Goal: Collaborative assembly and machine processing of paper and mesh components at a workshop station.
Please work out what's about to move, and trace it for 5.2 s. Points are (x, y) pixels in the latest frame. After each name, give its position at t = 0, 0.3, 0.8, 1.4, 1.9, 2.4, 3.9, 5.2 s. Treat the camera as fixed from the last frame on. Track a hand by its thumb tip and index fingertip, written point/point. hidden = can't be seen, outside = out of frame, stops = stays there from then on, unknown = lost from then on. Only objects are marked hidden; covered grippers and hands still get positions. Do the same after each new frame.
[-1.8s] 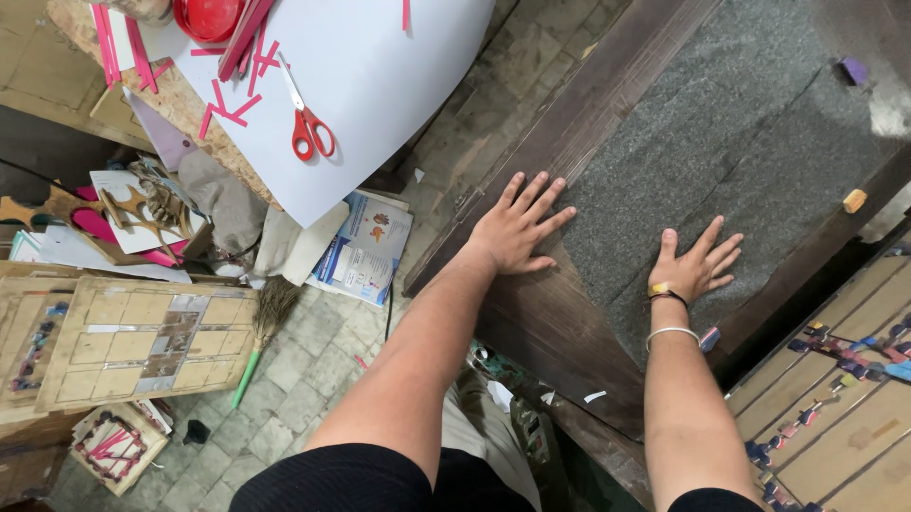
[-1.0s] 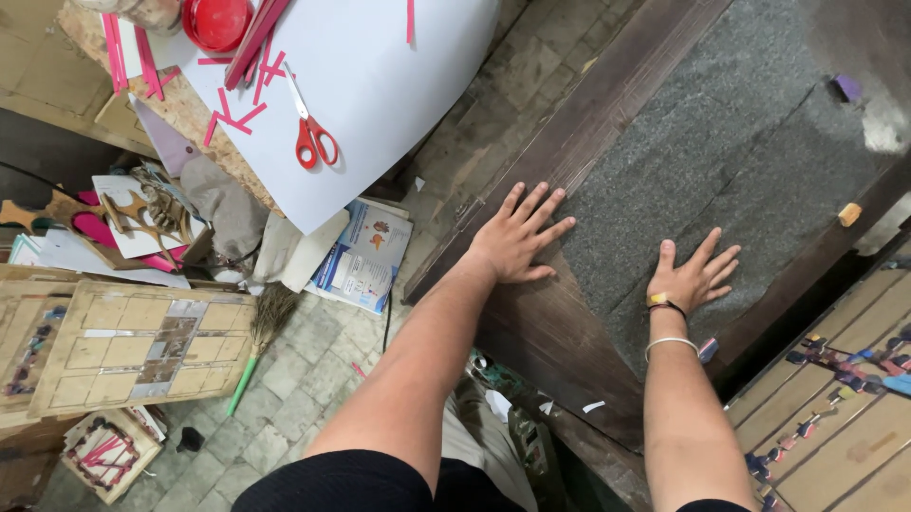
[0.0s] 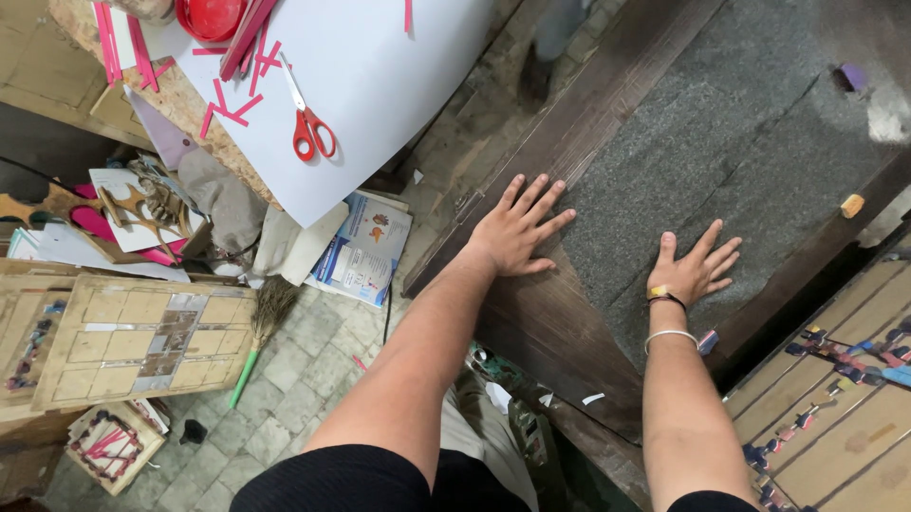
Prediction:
grey mesh sheet: hidden (654, 44) (654, 44) (654, 44) (654, 44) (654, 44) (654, 44) (718, 147)
left hand: (554, 268)/(573, 212) (553, 269)/(572, 214) (553, 269)/(572, 213) (554, 268)/(571, 212) (556, 263)/(568, 211) (587, 222)/(593, 191) (563, 198)/(568, 166) (554, 191)/(567, 162)
right hand: (664, 235)/(720, 222) (663, 235)/(719, 221) (662, 233)/(719, 220) (662, 230)/(718, 217) (663, 226)/(715, 220) (670, 222)/(734, 209) (700, 195)/(726, 176) (637, 206)/(693, 187)

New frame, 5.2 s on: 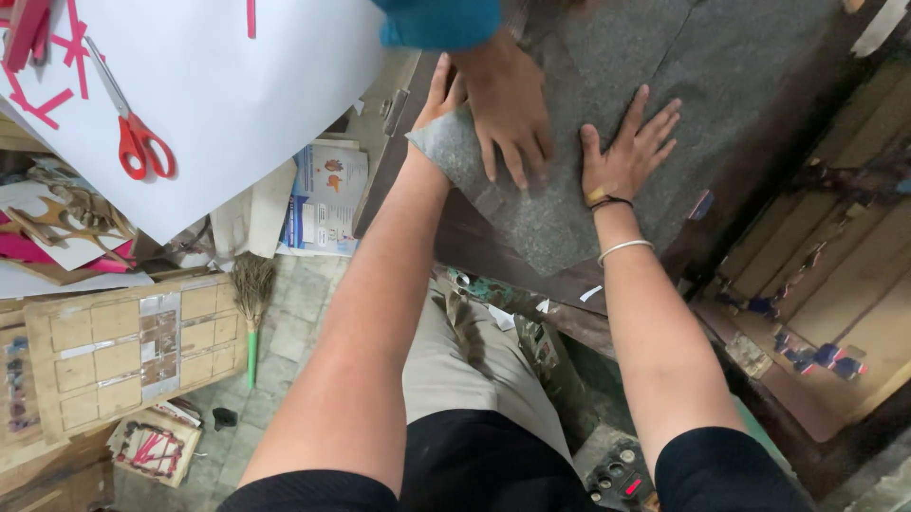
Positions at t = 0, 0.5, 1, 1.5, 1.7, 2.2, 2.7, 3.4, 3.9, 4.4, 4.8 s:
grey mesh sheet: (591, 128) (608, 114) (659, 103) (772, 30) (799, 47) (762, 44) (731, 71) (617, 110) (741, 164) (892, 244) (866, 247)
left hand: (485, 121)/(494, 81) (417, 92)/(388, 51) (526, 87)/outside (527, 89)/outside (526, 90)/outside (525, 87)/outside (518, 94)/outside (501, 109)/(434, 12) (512, 132)/(448, 51) (518, 97)/(477, 19) (543, 135)/(485, 41)
right hand: (582, 124)/(647, 86) (579, 131)/(645, 89) (581, 133)/(651, 96) (588, 141)/(662, 102) (588, 146)/(660, 106) (587, 147)/(667, 112) (581, 153)/(658, 119) (572, 156)/(647, 125) (574, 176)/(652, 145) (600, 190)/(684, 166) (598, 188)/(683, 166)

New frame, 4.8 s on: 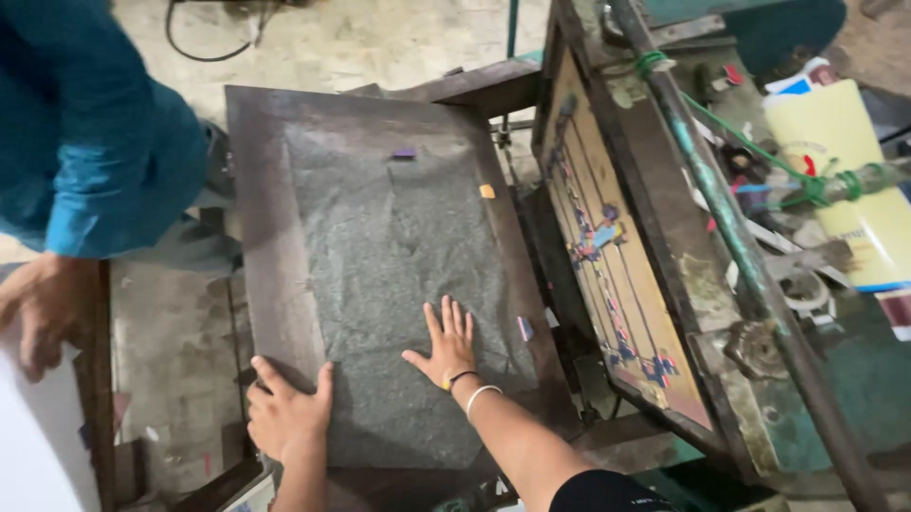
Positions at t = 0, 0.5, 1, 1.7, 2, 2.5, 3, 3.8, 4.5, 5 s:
left hand: (328, 366)/(248, 360) (332, 370)/(253, 365) (330, 369)/(253, 365) (329, 368)/(253, 364) (329, 368)/(254, 365) (330, 366)/(255, 362) (333, 369)/(258, 366) (334, 386)/(262, 383) (332, 380)/(257, 376) (336, 380)/(262, 375)

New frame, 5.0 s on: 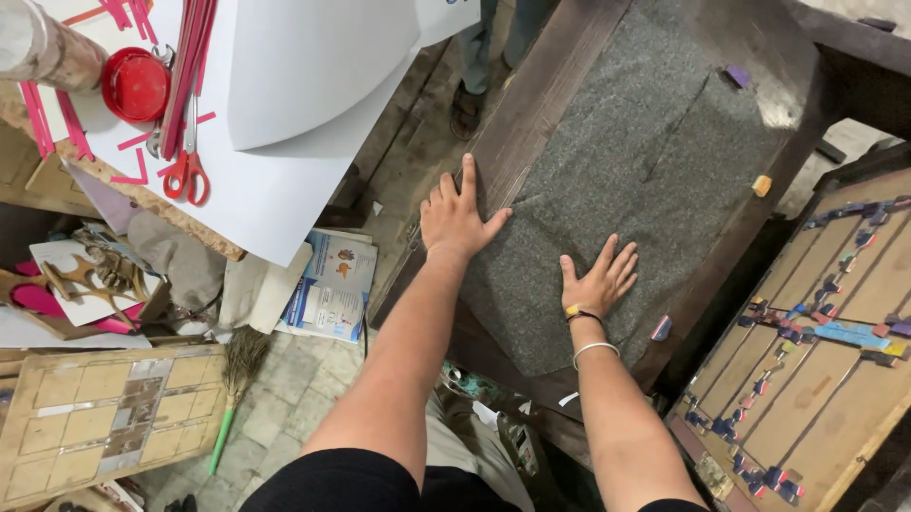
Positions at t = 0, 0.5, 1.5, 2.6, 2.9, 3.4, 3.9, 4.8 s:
grey mesh sheet: (619, 199) (619, 198) (642, 208) (631, 217) (526, 343) (557, 277) (577, 295) (462, 309)
right hand: (561, 257)/(617, 235) (560, 256)/(614, 235) (561, 259)/(618, 235) (561, 263)/(618, 240) (564, 269)/(614, 251) (561, 263)/(604, 257) (572, 265)/(588, 254) outside

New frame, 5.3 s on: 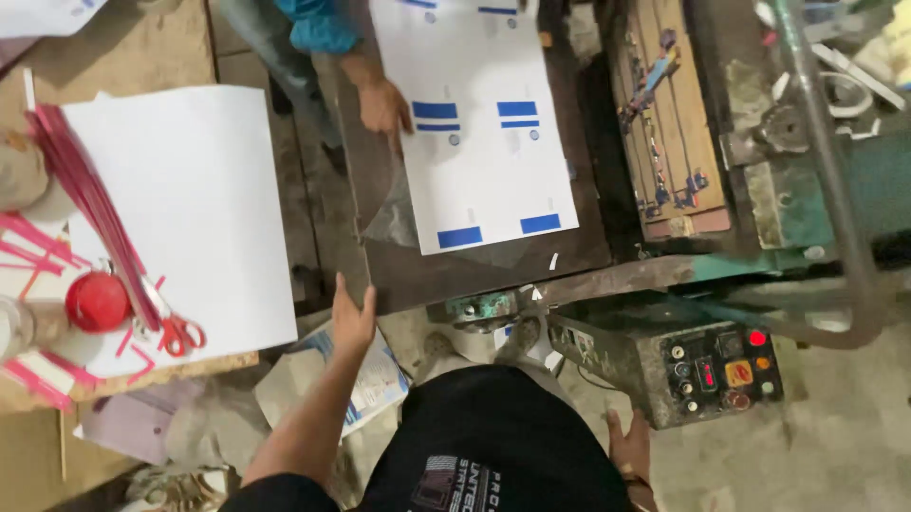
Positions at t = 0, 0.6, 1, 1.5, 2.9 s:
left hand: (370, 289)/(334, 274) (361, 358)/(379, 337) (445, 241)/(454, 253) (421, 390)/(443, 386) (342, 391)/(363, 369)
right hand: (609, 408)/(639, 405) (604, 409)/(636, 441) (611, 392)/(643, 427) (631, 399)/(676, 424) (611, 404)/(662, 420)

